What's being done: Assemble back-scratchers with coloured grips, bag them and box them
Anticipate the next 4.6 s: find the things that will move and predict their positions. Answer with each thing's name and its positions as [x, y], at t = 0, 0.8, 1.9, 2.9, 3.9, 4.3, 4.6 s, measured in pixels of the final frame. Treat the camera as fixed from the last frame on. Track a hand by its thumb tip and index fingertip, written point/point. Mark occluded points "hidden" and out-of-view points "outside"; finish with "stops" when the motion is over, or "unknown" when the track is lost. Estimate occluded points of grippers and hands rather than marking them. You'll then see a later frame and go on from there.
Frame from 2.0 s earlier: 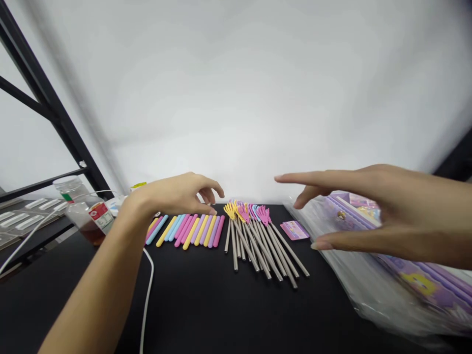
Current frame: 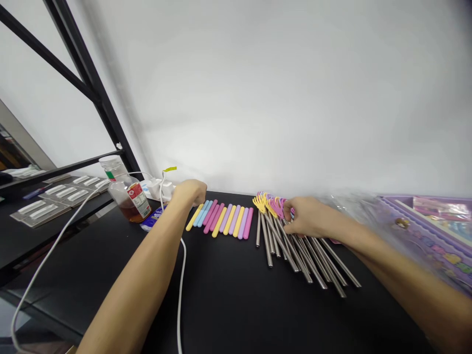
metal back-scratcher with pink claw: hidden hidden [300, 210] [306, 199] [339, 163] [337, 164] [358, 167]
pink grip sleeve: [248, 223] [248, 223] [249, 222] [257, 205] [273, 208] [272, 211] [276, 197]
right hand: [292, 228]/[289, 222] [287, 220]/[284, 214] [295, 197]/[289, 192] [304, 184]/[301, 182] [356, 135]/[360, 145] [353, 135]/[359, 147] [363, 151]/[374, 156]

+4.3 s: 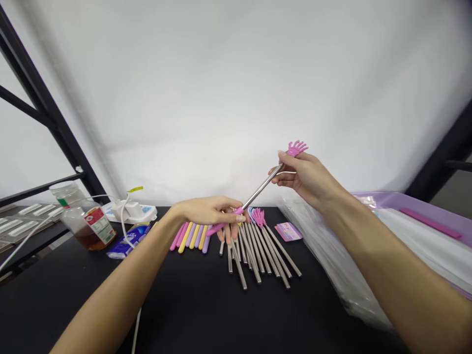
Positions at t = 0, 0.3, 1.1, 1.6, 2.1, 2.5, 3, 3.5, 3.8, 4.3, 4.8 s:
metal back-scratcher with pink claw: [271, 177] [283, 179] [287, 178] [283, 205] [277, 209] [269, 207] [266, 198] [264, 202] [268, 202] [274, 187] [312, 202]
pink grip sleeve: [223, 222] [227, 209] [229, 199] [225, 202] [233, 209] [233, 209] [231, 199] [232, 203] [231, 203] [246, 202] [303, 234]
left hand: [249, 220]/[246, 228] [248, 210]/[241, 225] [249, 202]/[236, 213] [241, 209]/[234, 215] [256, 213]/[245, 226] [254, 214]/[248, 226] [248, 200]/[238, 211] [243, 195]/[244, 210] [218, 164]/[247, 188] [257, 202]/[257, 207] [270, 217]/[268, 226]
right hand: [278, 155]/[282, 164] [284, 167]/[290, 170] [314, 157]/[292, 175] [296, 214]/[303, 224] [286, 213]/[309, 218] [279, 214]/[301, 218] [277, 208]/[299, 212] [272, 208]/[292, 214] [278, 211]/[299, 212] [282, 184]/[286, 179] [293, 150]/[324, 170]

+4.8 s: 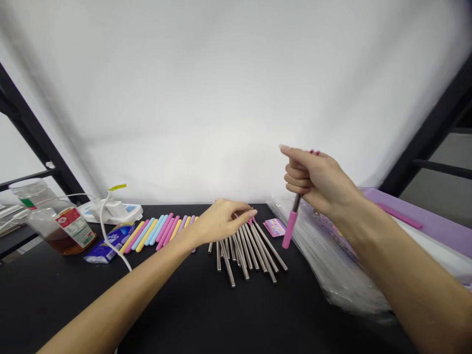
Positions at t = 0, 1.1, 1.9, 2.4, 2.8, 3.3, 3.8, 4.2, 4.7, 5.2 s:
metal back-scratcher with pink claw: [298, 199] [301, 215] [295, 204] [251, 198] [257, 213] [280, 214] [296, 221] [272, 213] [261, 212] [240, 205]
pink grip sleeve: [289, 230] [296, 240] [287, 233] [225, 206] [217, 212] [213, 212] hidden hidden hidden [134, 198]
left hand: [259, 214]/[256, 222] [283, 261]/[277, 256] [282, 235]/[283, 234] [245, 206]/[244, 211] [235, 216]/[227, 225] [233, 217]/[221, 224] [249, 224]/[235, 229] [227, 223]/[211, 214] [225, 221]/[218, 226] [208, 210]/[202, 214]
right hand: [281, 147]/[310, 167] [280, 170]/[308, 194] [279, 158]/[303, 179] [273, 199]/[264, 195] [271, 215]/[281, 226] [268, 219]/[274, 229] [254, 225]/[260, 235] [255, 221]/[269, 226] [258, 215]/[262, 226] [274, 212]/[284, 223]

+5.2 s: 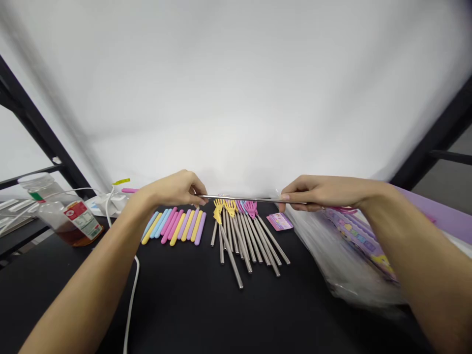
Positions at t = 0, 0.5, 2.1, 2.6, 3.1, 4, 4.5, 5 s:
metal back-scratcher with pink claw: [243, 199] [215, 200] [222, 202] [244, 192] [274, 189] [273, 188] [269, 185] [250, 192]
pink grip sleeve: [136, 191] [121, 200] [112, 203] [136, 223] [167, 199] [157, 190] [160, 189] [191, 204]
left hand: [211, 203]/[205, 208] [214, 207]/[204, 205] [240, 207]/[225, 211] [254, 195]/[251, 197] [224, 196]/[227, 193] [181, 193]/[186, 185] [183, 194]/[186, 190] [217, 204]/[216, 200]
right hand: [279, 205]/[289, 216] [277, 190]/[280, 211] [325, 212]/[339, 214] [350, 159]/[354, 152] [420, 155]/[419, 167] [378, 188]/[387, 181] [368, 181]/[375, 180] [295, 180]/[297, 184]

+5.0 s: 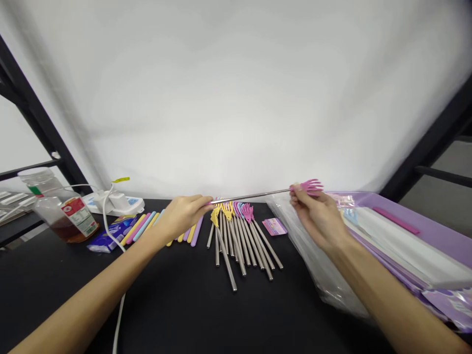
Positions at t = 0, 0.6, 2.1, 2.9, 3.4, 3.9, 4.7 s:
metal back-scratcher with pink claw: [247, 197] [265, 190] [264, 193] [255, 200] [264, 193] stops
pink grip sleeve: [190, 206] [192, 195] [193, 198] [232, 207] [184, 200] [155, 198] [205, 198]
left hand: [215, 208]/[214, 203] [211, 199]/[212, 199] [222, 200]/[219, 197] [252, 205]/[255, 202] [223, 200]/[219, 197] [223, 197]/[217, 198] [235, 200]/[229, 198]
right hand: [290, 187]/[292, 191] [322, 182]/[323, 184] [320, 178]/[322, 185] [279, 190]/[279, 194] [311, 176]/[307, 186] [342, 185]/[336, 186] [295, 183]/[292, 188]

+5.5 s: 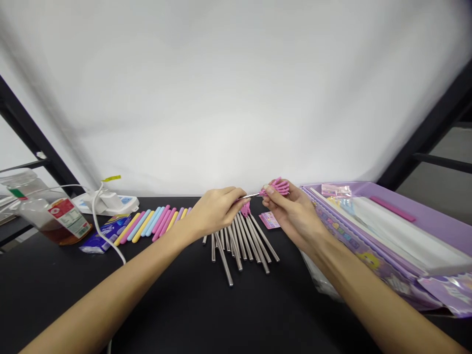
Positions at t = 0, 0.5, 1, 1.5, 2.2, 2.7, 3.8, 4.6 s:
metal back-scratcher with pink claw: [249, 197] [238, 199] [250, 216] [253, 196] [239, 184] [263, 189] [276, 200] [245, 198]
pink grip sleeve: [225, 203] [221, 207] [232, 220] [249, 226] [259, 199] [287, 195] [303, 199] [261, 212]
clear plastic bag: hidden hidden [311, 229] [278, 206] [225, 184] [229, 199] [228, 202] [224, 185]
left hand: [248, 202]/[249, 200] [240, 205]/[239, 205] [248, 218]/[248, 219] [257, 191]/[265, 202] [215, 162]/[232, 171] [222, 181]/[214, 170] [234, 189]/[221, 181] [227, 178]/[241, 177]
right hand: [269, 187]/[270, 188] [285, 195]/[284, 184] [314, 219]/[306, 211] [267, 208]/[258, 207] [263, 200]/[256, 208] [286, 191]/[287, 204] [291, 195]/[292, 199] [261, 218]/[267, 214]

